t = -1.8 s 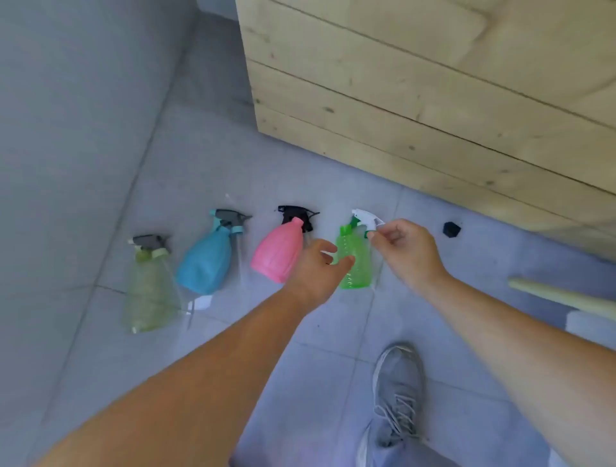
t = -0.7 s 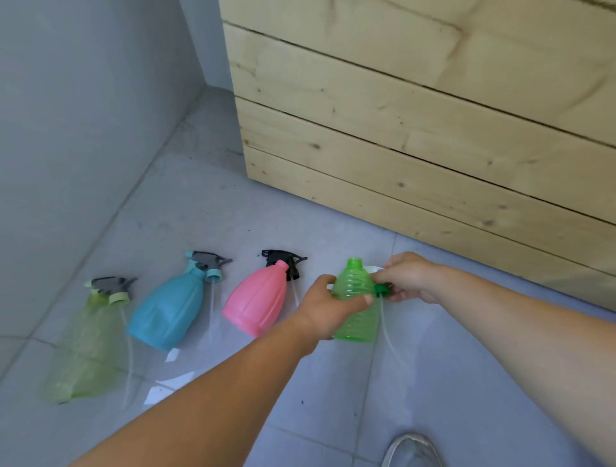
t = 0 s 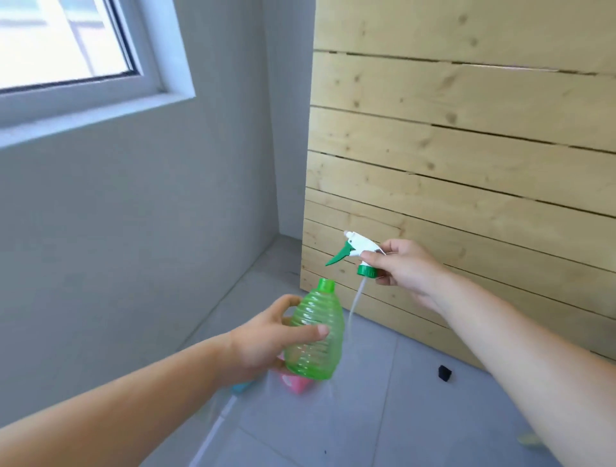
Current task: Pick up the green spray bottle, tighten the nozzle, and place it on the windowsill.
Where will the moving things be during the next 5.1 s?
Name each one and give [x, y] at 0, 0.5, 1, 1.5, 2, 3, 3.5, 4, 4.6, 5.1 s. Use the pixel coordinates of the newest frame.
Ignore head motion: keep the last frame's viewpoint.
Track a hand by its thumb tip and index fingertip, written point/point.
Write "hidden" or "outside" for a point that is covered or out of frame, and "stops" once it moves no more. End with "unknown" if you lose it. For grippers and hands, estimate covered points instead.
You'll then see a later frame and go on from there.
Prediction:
green ribbed bottle: [316, 332] [236, 365] [252, 365] [259, 365] [261, 373] [256, 372] [268, 371] [266, 370] [268, 364] [267, 368]
white and green spray nozzle: [362, 248] [369, 175] [299, 240] [292, 257] [295, 252] [298, 244] [306, 250] [307, 256] stops
left hand: [325, 339]/[315, 313] [241, 375]/[243, 326] [259, 375]/[258, 321] [265, 371]/[269, 324] [253, 362]/[279, 334] [238, 351]/[278, 354] [270, 362]/[285, 331] [276, 367]/[279, 326] [277, 360]/[280, 319] [274, 363]/[283, 322]
right hand: [361, 255]/[366, 257] [365, 187]/[359, 192] [297, 258]/[291, 251] [287, 287]/[278, 266] [290, 286]/[276, 261] [290, 292]/[277, 260] [298, 294]/[284, 261] [284, 293]/[281, 274] [298, 294]/[287, 268] [291, 296]/[288, 283]

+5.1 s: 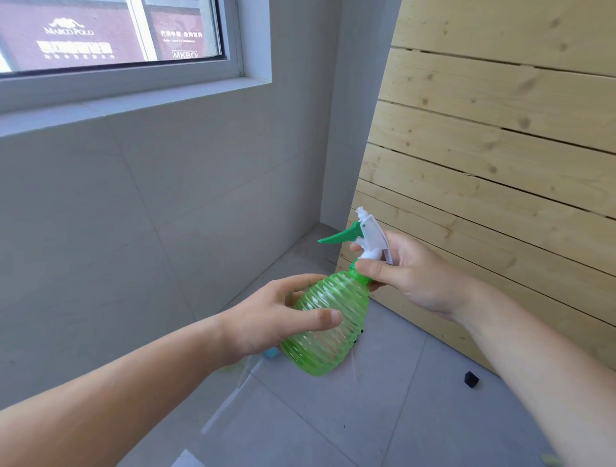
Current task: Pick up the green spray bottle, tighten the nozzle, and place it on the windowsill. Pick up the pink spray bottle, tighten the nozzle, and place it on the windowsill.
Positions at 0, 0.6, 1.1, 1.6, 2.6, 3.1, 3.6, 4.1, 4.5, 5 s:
green ribbed bottle: [327, 322] [330, 318] [331, 309] [335, 301] [269, 180] [200, 42] [200, 58] stops
white and green spray nozzle: [371, 234] [374, 230] [365, 217] [356, 202] [270, 98] outside outside outside stops
left hand: [335, 318]/[341, 288] [340, 313]/[341, 281] [334, 300]/[346, 279] [337, 297]/[348, 287] [251, 168]/[265, 164] [191, 44]/[185, 25] [195, 55]/[182, 47] [194, 58]/[185, 55] [289, 226]/[282, 223] [342, 332]/[324, 315]
right hand: [353, 265]/[349, 255] [357, 259]/[349, 245] [362, 242]/[351, 242] [358, 234]/[337, 228] [269, 182]/[271, 137] [202, 47]/[210, 29] [202, 56]/[214, 38] [247, 81]/[253, 80] [332, 243]/[332, 247] [358, 319]/[360, 318]

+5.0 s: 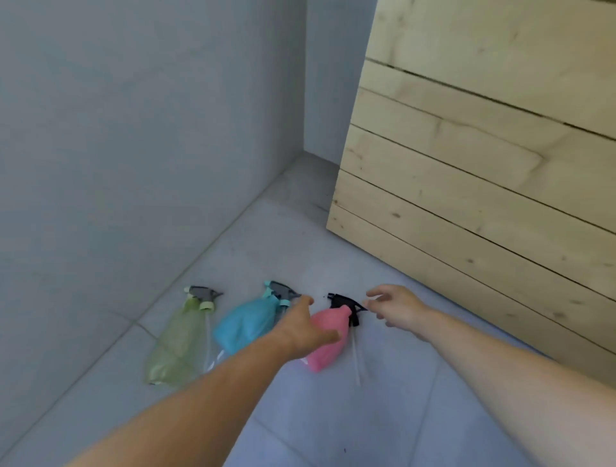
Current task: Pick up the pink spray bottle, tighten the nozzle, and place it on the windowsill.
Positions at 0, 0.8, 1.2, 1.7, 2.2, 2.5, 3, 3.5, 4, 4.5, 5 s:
pink bottle: [329, 339] [319, 352] [300, 359] hidden hidden hidden hidden hidden hidden hidden hidden
black spray nozzle: [346, 305] [343, 306] [380, 213] hidden hidden hidden hidden hidden hidden hidden hidden
left hand: [340, 333]/[312, 299] [335, 349]/[309, 344] [322, 352]/[295, 315] outside/[191, 352] unknown
right hand: [363, 302]/[365, 298] [343, 319]/[352, 316] [377, 229]/[379, 231] outside/[598, 11] [389, 247]/[366, 233] [392, 289]/[343, 265] [324, 251]/[321, 266] [321, 251]/[310, 259] [323, 252]/[302, 252] [308, 253]/[287, 289] [320, 235]/[307, 271]

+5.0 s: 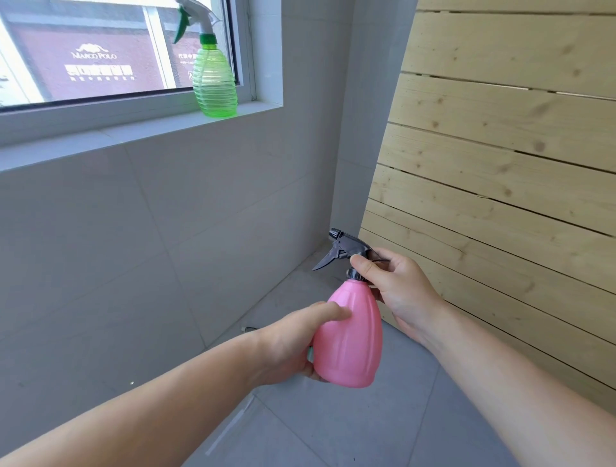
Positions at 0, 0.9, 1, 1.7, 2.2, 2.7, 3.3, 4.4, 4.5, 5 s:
pink bottle: [348, 334] [345, 319] [347, 322] [351, 316] [323, 280] [251, 192] [151, 75] [157, 86] stops
black spray nozzle: [348, 248] [359, 234] [358, 235] [362, 221] [328, 192] [232, 87] outside [128, 8] stops
left hand: [350, 312]/[355, 317] [367, 306]/[349, 288] [364, 304]/[354, 294] [364, 301]/[361, 290] [333, 261]/[326, 251] [238, 172]/[241, 166] [142, 81]/[130, 60] [141, 83]/[108, 69] [131, 75]/[99, 68] [254, 240]/[250, 241]
right hand: [349, 258]/[347, 262] [360, 244]/[356, 250] [360, 244]/[358, 250] [368, 234]/[360, 241] [346, 251]/[336, 243] [247, 189]/[259, 170] [150, 57]/[162, 43] [175, 84]/[190, 72] [187, 94]/[199, 84] [309, 281]/[309, 291]

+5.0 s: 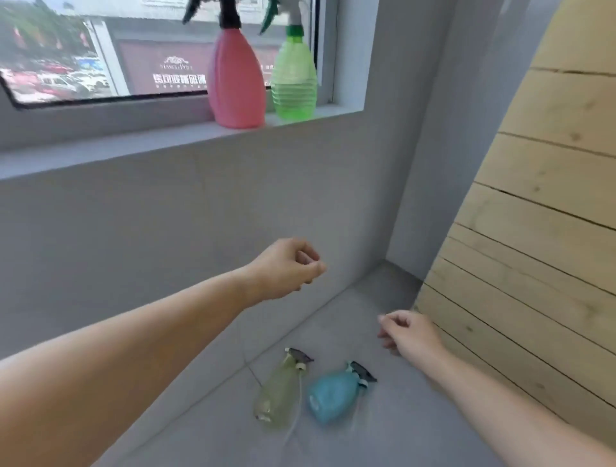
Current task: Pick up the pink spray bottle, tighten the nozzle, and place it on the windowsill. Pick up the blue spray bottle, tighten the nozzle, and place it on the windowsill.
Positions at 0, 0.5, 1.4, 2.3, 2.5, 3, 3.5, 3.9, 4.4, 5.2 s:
blue bottle: [333, 396] [333, 396] [339, 411] [368, 324] [378, 350] [373, 361] [399, 380] [401, 397] [393, 390] [399, 404]
grey and blue spray nozzle: [361, 373] [361, 373] [360, 372] [462, 288] [557, 267] [598, 250] [472, 292] [474, 291] [459, 297] [453, 302]
left hand: [322, 265]/[316, 265] [343, 389]/[330, 364] [354, 413]/[330, 401] [388, 355]/[361, 305] [398, 398]/[367, 312] [387, 430]/[366, 322] [413, 451]/[399, 338] outside/[420, 363] [417, 461]/[393, 377] [434, 439]/[405, 388]
right hand: [380, 320]/[379, 333] [381, 386]/[384, 392] [356, 382]/[368, 385] [457, 301]/[456, 295] [542, 282]/[537, 274] [574, 270]/[568, 264] [466, 316]/[456, 303] [467, 324]/[452, 305] [448, 322]/[442, 313] [440, 322]/[435, 313]

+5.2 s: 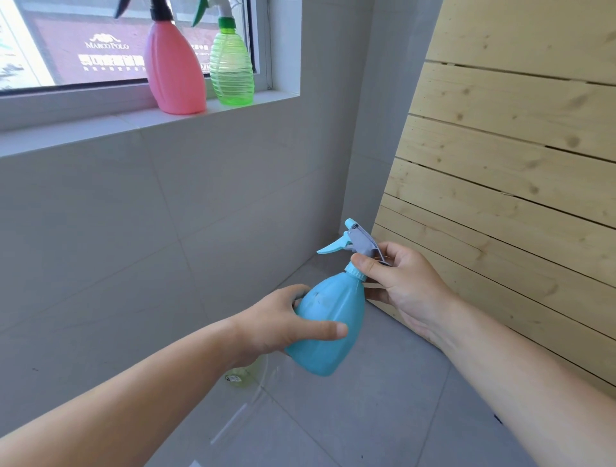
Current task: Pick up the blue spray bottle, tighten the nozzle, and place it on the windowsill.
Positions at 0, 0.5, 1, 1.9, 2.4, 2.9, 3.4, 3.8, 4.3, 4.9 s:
blue bottle: [328, 323] [327, 326] [329, 327] [334, 333] [343, 331] [342, 322] [336, 319] [337, 321] [279, 226] [91, 67]
grey and blue spray nozzle: [361, 243] [357, 244] [358, 244] [352, 246] [354, 239] [358, 226] [357, 225] [358, 229] [282, 127] outside
left hand: [345, 333]/[332, 310] [347, 326]/[334, 311] [343, 312]/[340, 308] [355, 337]/[336, 318] [352, 319]/[353, 312] [354, 306]/[362, 304] [359, 310]/[351, 292] [360, 310]/[350, 296] [256, 214]/[274, 198] [50, 47]/[72, 45]
right hand: [352, 258]/[351, 254] [350, 257]/[350, 259] [352, 256]/[350, 257] [350, 259]/[350, 262] [353, 253]/[351, 253] [361, 240]/[354, 241] [357, 240]/[351, 244] [359, 243]/[351, 247] [276, 223]/[282, 181] [72, 59]/[115, 39]

